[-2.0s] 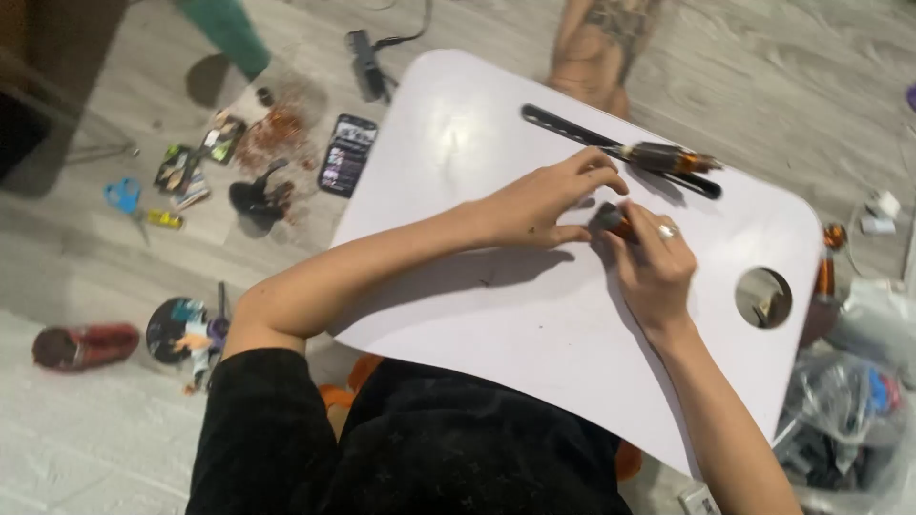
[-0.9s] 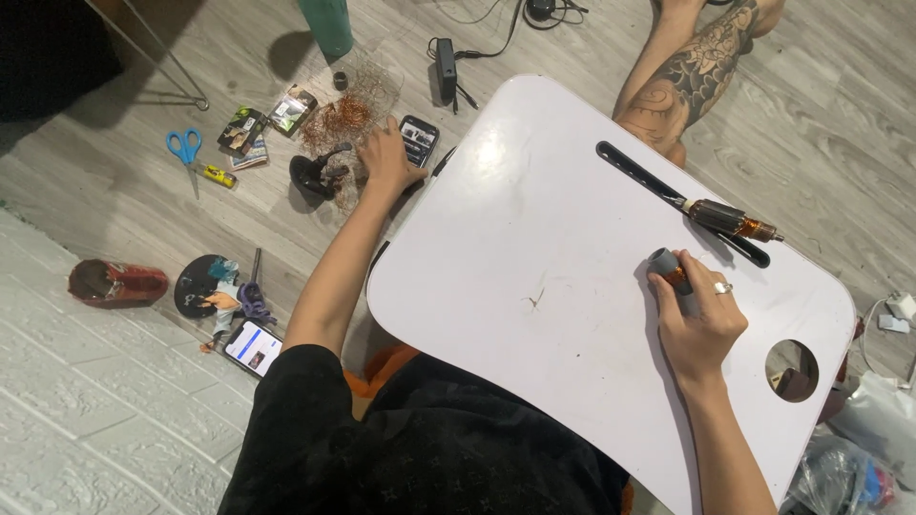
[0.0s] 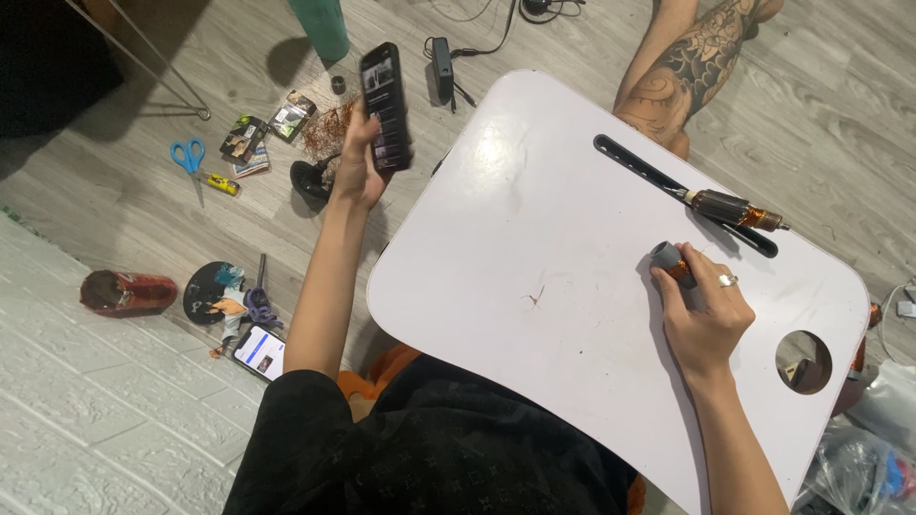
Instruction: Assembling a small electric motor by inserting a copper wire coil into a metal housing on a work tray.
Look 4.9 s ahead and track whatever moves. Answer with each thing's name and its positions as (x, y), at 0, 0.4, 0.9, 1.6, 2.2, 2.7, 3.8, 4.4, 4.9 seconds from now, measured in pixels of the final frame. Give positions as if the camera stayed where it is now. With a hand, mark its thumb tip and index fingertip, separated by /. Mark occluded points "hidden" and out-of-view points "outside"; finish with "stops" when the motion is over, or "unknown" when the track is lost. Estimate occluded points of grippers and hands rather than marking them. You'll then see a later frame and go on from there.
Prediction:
black smartphone: (386, 109) (401, 92) (399, 93) (398, 111) (374, 90) (382, 102) (382, 100) (367, 127) (379, 108)
left hand: (380, 126)/(380, 80) (404, 129)/(374, 66) (411, 146)/(372, 64) (395, 117)/(392, 82) (395, 157)/(346, 65) (386, 121)/(360, 68) (421, 165)/(356, 67) (333, 104)/(365, 102) (350, 117)/(355, 73)

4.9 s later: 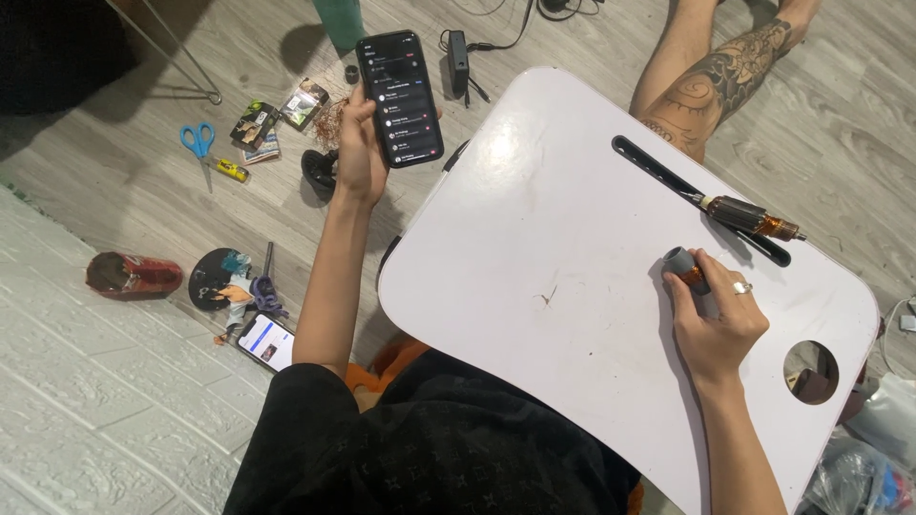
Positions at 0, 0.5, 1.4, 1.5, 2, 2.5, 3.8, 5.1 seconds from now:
black smartphone: (401, 99) (416, 96) (420, 101) (420, 101) (421, 104) (427, 106) (405, 98) (560, 322)
left hand: (373, 105)/(379, 62) (405, 156)/(396, 56) (405, 152)/(395, 60) (409, 156)/(393, 60) (410, 134)/(398, 62) (410, 157)/(401, 66) (401, 133)/(381, 64) (505, 405)/(566, 293)

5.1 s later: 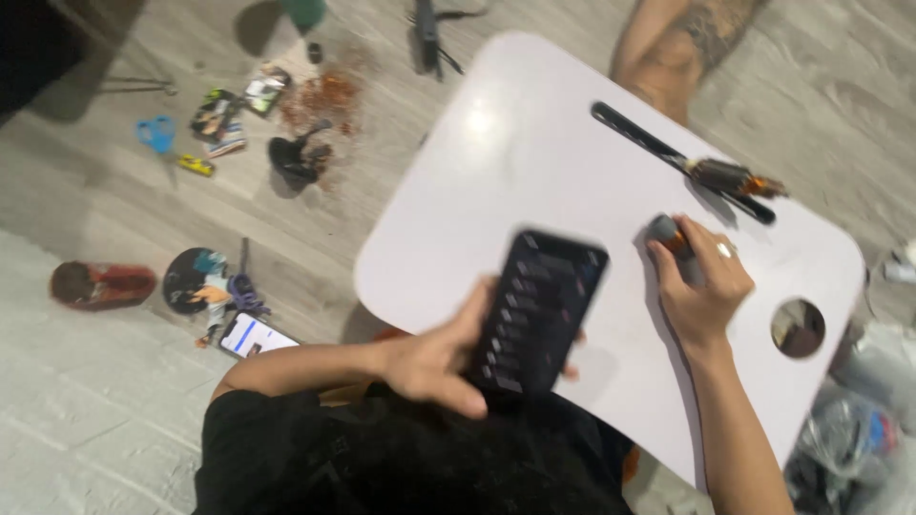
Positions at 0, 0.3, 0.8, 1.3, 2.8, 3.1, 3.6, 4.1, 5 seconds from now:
black smartphone: (537, 315) (585, 319) (594, 320) (586, 312) (590, 317) (591, 318) (590, 308) (591, 316) (586, 324)
left hand: (482, 410)/(542, 282) (558, 388)/(579, 293) (566, 353)/(601, 301) (571, 367)/(593, 288) (559, 346)/(594, 301) (558, 363)/(597, 302) (568, 373)/(596, 294) (578, 381)/(598, 301) (559, 307)/(583, 329)

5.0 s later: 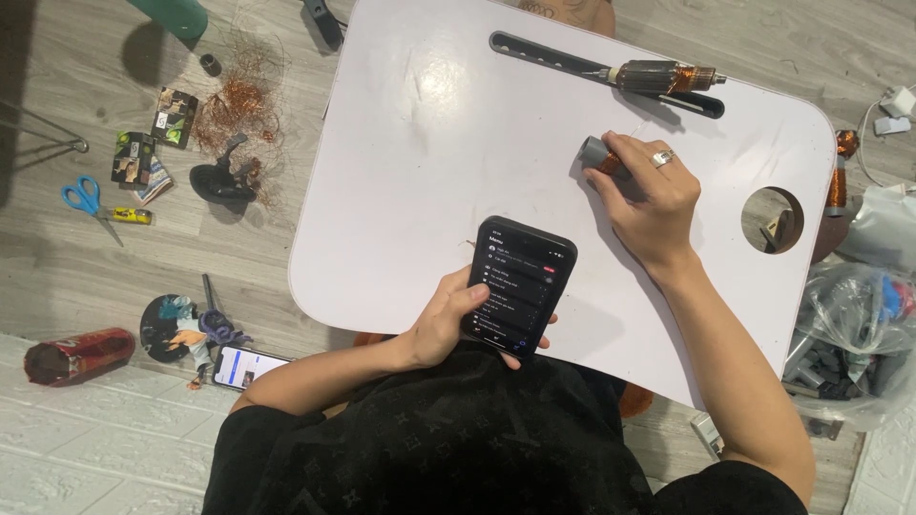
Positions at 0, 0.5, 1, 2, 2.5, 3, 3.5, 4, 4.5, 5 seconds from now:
black smartphone: (518, 288) (525, 279) (527, 279) (525, 285) (528, 279) (530, 275) (525, 267) (513, 266) (435, 226) (275, 147)
left hand: (483, 279)/(519, 293) (489, 293)/(528, 288) (488, 296)/(531, 288) (499, 282)/(529, 290) (492, 291)/(529, 287) (505, 312)/(535, 280) (500, 329)/(530, 265) (502, 338)/(524, 250) (437, 275)/(447, 209) (248, 168)/(286, 128)

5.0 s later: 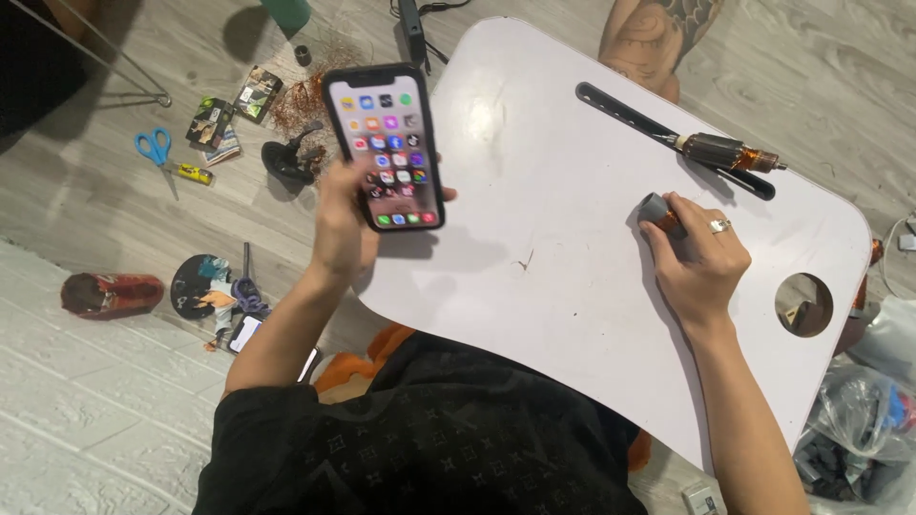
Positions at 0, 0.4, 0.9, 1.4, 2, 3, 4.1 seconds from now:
black smartphone: (385, 147) (334, 109) (331, 116) (345, 117) (348, 116) (370, 143) (399, 158)
copper coil with gray end caps: (663, 216) (663, 217) (662, 216) (664, 216) (663, 217) (662, 219) (682, 228)
left hand: (362, 160)/(395, 133) (313, 122)/(350, 94) (317, 97)/(335, 112) (318, 106)/(347, 120) (325, 109)/(352, 120) (356, 116)/(359, 133) (669, 233)/(711, 214)

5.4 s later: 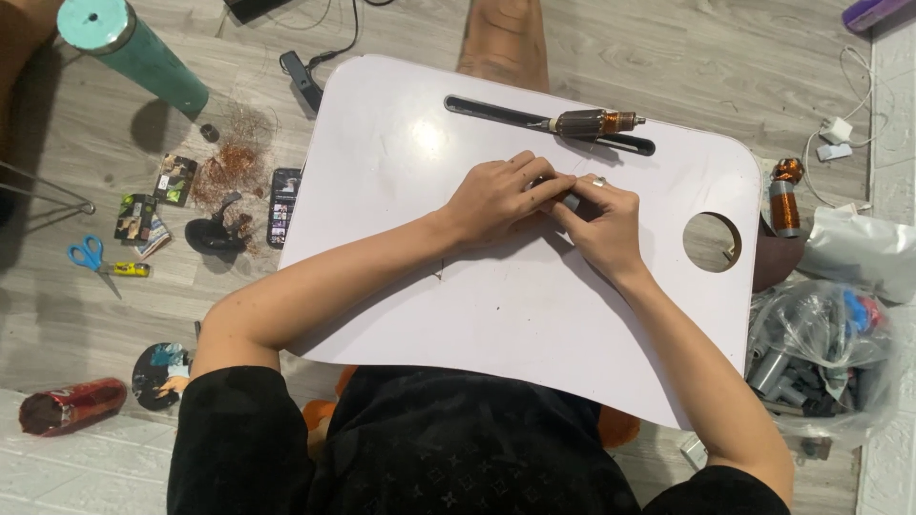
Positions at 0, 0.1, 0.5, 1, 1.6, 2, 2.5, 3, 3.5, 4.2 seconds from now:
copper coil with gray end caps: (558, 197) (559, 198) (558, 197) (559, 195) (561, 194) (561, 194) (564, 196) (561, 185) (643, 78) (669, 36)
left hand: (557, 205)/(569, 180) (557, 206)/(568, 181) (555, 208)/(569, 179) (558, 206)/(568, 178) (559, 205)/(569, 181) (562, 206)/(570, 181) (561, 204)/(572, 182) (565, 198)/(575, 163) (647, 96)/(662, 60) (681, 61)/(681, 14)
right hand: (545, 203)/(551, 184) (544, 203)/(550, 184) (544, 199)/(548, 180) (544, 199)/(549, 178) (545, 198)/(549, 180) (547, 197)/(551, 179) (547, 198)/(549, 179) (577, 198)/(567, 162) (649, 95)/(649, 97) (641, 108)/(648, 110)

